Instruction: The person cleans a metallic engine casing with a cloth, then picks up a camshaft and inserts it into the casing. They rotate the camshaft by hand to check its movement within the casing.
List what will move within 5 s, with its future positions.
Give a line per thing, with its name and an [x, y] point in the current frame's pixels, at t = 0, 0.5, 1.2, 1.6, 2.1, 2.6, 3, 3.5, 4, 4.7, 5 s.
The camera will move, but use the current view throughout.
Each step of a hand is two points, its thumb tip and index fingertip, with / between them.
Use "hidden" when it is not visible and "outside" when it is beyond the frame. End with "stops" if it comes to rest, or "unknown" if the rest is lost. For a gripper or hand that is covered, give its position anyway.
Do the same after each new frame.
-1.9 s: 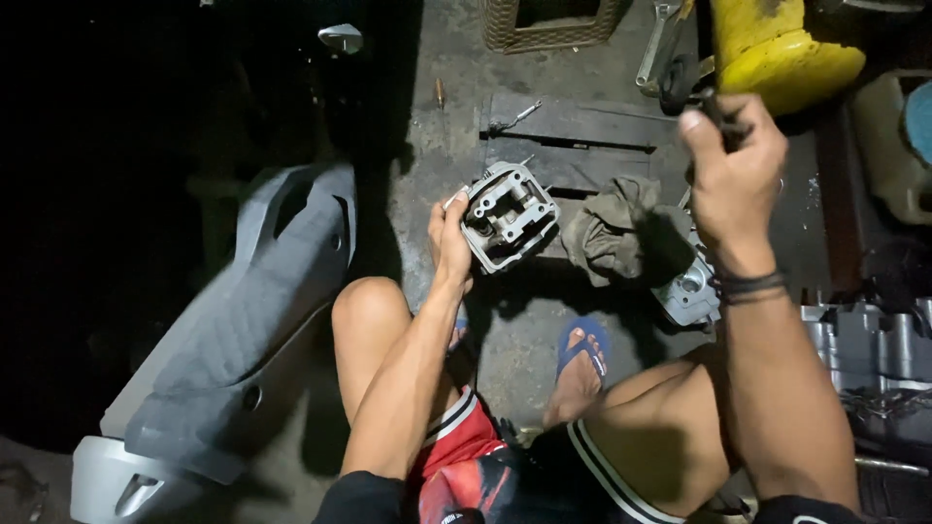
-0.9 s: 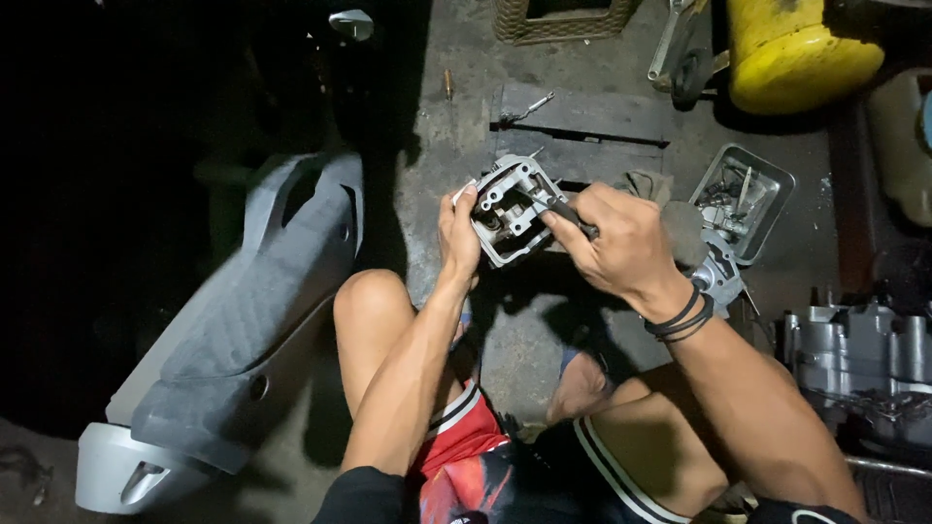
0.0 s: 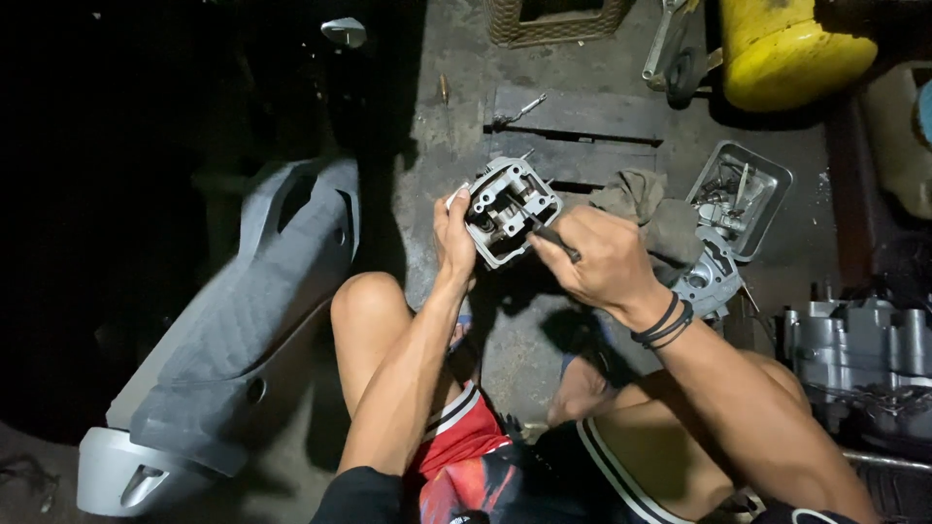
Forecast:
silver engine cylinder head casing: [510, 211] [510, 210] [511, 210] [511, 212] [512, 212] [512, 211] [512, 212] [509, 213] [537, 248] [510, 214] [518, 182]
T-handle wrench: [546, 233] [550, 229] [552, 227] [555, 225] [558, 225] [550, 232] [559, 227] [665, 204] [646, 170] [608, 162] [608, 162]
left hand: [468, 189]/[467, 197] [467, 189]/[468, 197] [469, 188]/[467, 197] [467, 189]/[467, 198] [470, 188]/[468, 198] [468, 188]/[468, 198] [467, 188]/[468, 198] [459, 193]/[465, 203] [474, 220]/[493, 204] [461, 200]/[461, 203] [474, 175]/[473, 190]
right hand: [537, 233]/[563, 248] [534, 229]/[560, 245] [539, 226]/[564, 244] [547, 225]/[570, 241] [548, 225]/[568, 241] [538, 235]/[565, 247] [547, 224]/[571, 242] [647, 188]/[651, 221] [639, 176]/[656, 169] [672, 160]/[689, 142] [713, 162]/[730, 144]

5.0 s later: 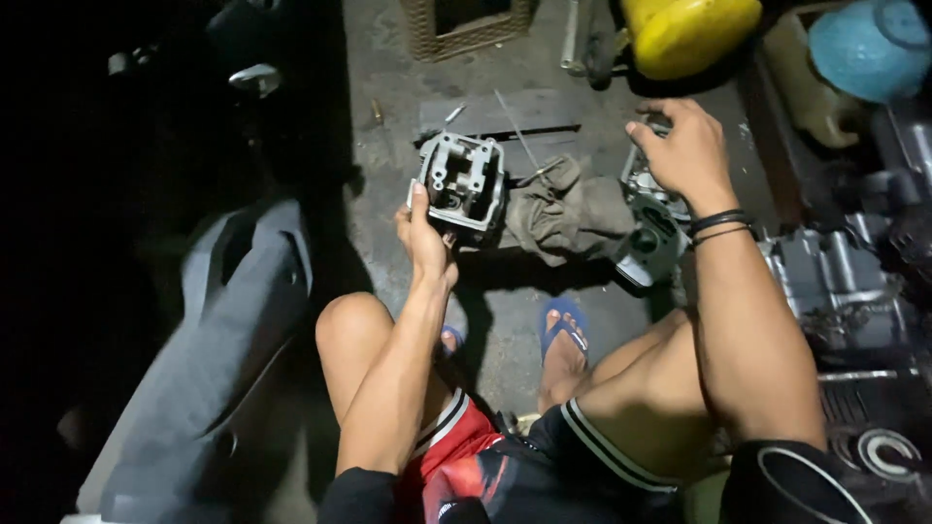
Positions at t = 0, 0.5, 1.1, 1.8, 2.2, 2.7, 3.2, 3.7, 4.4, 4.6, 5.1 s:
silver engine cylinder head casing: [462, 182] [494, 182] [464, 231] stops
steel camshaft: hidden [697, 135] [697, 135] [524, 141] [482, 163] [492, 156] [527, 170] [512, 217] [476, 224] [475, 222] [455, 200]
left hand: [416, 182]/[421, 198] [399, 201]/[426, 221] [485, 244]/[468, 232] [512, 153]/[506, 156] [458, 184]/[456, 178] [461, 173]/[464, 163] [504, 188]/[494, 159] [518, 245]/[503, 174] [485, 234]/[475, 206] [483, 235]/[473, 209] [466, 206]/[457, 184]
right hand: [633, 130]/[647, 112] [747, 137]/[755, 122] [722, 128]/[728, 116] [545, 218]/[543, 211] [537, 237]/[532, 228] [538, 239]/[533, 231] [551, 218]/[552, 204] [555, 228]/[558, 195] [545, 279]/[529, 209] [545, 262]/[538, 192] [549, 233]/[547, 247]

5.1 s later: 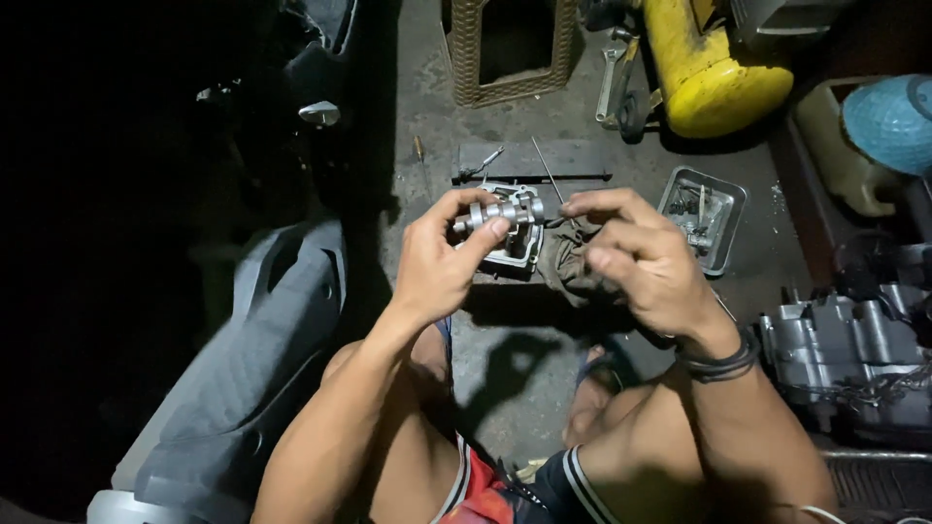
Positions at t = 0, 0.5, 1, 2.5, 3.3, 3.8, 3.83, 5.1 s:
steel camshaft: [501, 215] [500, 214] [481, 185] [497, 186] [540, 190] [554, 191] [554, 193] [534, 214]
left hand: [506, 225]/[498, 204] [506, 221]/[502, 205] [477, 191]/[479, 181] [497, 190]/[508, 195] [510, 207]/[516, 224] [492, 205]/[462, 156] [499, 212]/[471, 157] [530, 227]/[520, 193]
right hand: [584, 253]/[579, 267] [563, 237]/[566, 202] [548, 218]/[556, 174] [521, 231]/[541, 197] [587, 194]/[578, 189] [606, 192]/[591, 190] [603, 193]/[588, 193] [568, 246]/[563, 189]

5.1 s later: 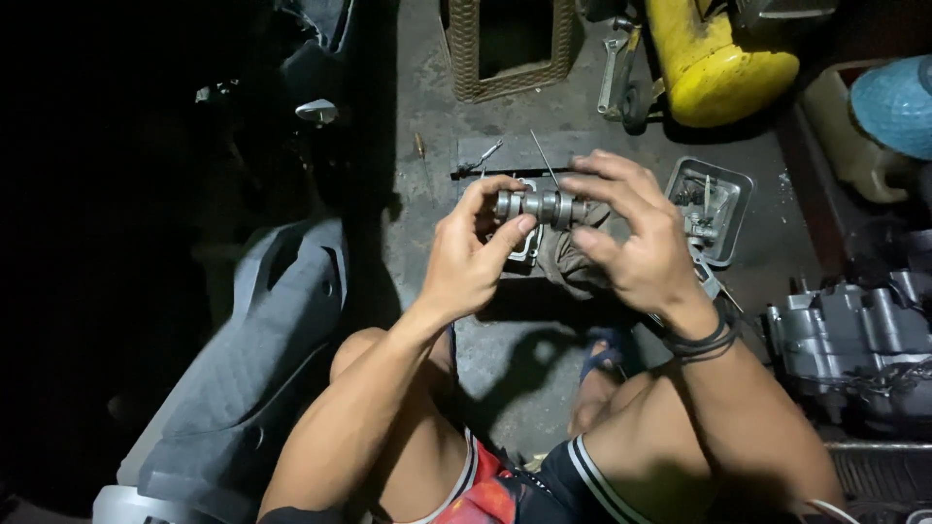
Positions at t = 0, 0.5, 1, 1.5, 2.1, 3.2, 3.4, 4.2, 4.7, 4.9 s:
silver engine cylinder head casing: [517, 240] [517, 240] [517, 240] [517, 240] [517, 240] [517, 240] [517, 240] [501, 219] stops
steel camshaft: [536, 208] [529, 198] [529, 197] [522, 198] [522, 194] [551, 208] [557, 205] [560, 188] [551, 211] [545, 216]
left hand: [531, 220]/[520, 186] [522, 210]/[512, 179] [523, 209]/[510, 177] [520, 209]/[507, 178] [519, 208]/[505, 176] [535, 226]/[483, 137] [532, 229]/[495, 240] [476, 207]/[460, 198] [463, 203]/[456, 199] [471, 219]/[464, 212]
right hand: [568, 237]/[563, 181] [589, 258]/[577, 254] [561, 238]/[571, 169] [555, 246]/[552, 194] [545, 253]/[546, 175] [584, 219]/[595, 192] [594, 216]/[604, 193] [590, 197]/[598, 179] [573, 220]/[579, 208] [568, 220]/[574, 210]

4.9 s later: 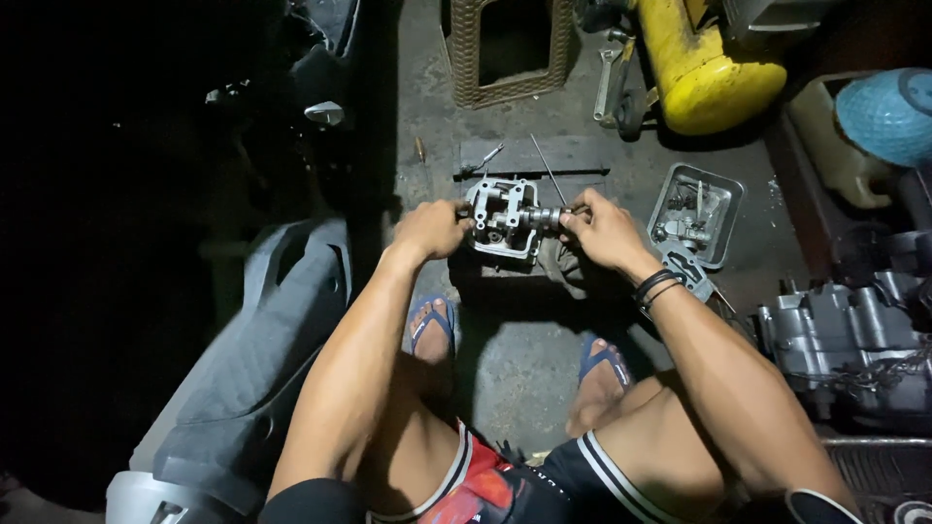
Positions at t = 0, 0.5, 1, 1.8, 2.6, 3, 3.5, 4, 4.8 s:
steel camshaft: [542, 218] [530, 217] [515, 212] [511, 214] [506, 215] stops
left hand: [469, 221]/[462, 214] [472, 235]/[471, 213] [486, 247]/[473, 205] [480, 244]/[470, 216] [481, 225]/[475, 221] [485, 182]/[474, 221] [486, 204]/[475, 225] [483, 217]/[476, 221] [483, 219]/[468, 227]
right hand: [564, 222]/[570, 213] [558, 212]/[559, 208] [541, 212]/[543, 210] [539, 216]/[548, 220] [534, 218]/[541, 230] stops

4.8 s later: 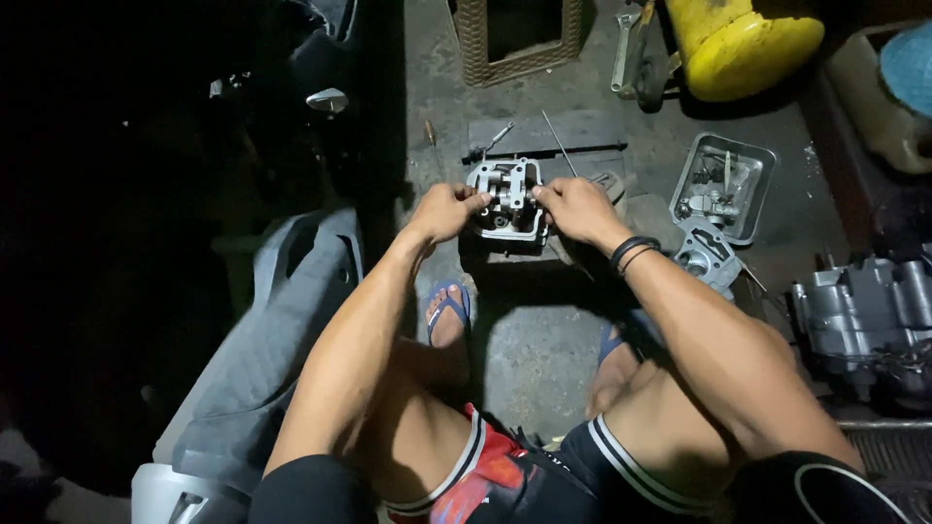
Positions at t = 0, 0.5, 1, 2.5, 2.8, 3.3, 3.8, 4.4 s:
left hand: [492, 201]/[478, 210] [486, 202]/[468, 195] [482, 198]/[468, 191] [488, 216]/[467, 189] [489, 217]/[468, 188] [489, 215]/[467, 189] [490, 218]/[469, 190] [493, 220]/[480, 203]
right hand: [538, 196]/[544, 210] [545, 204]/[557, 197] [542, 191]/[553, 183] [540, 207]/[545, 176] [535, 208]/[541, 190] [526, 218]/[538, 178] [536, 214]/[538, 186] [531, 201]/[540, 202]

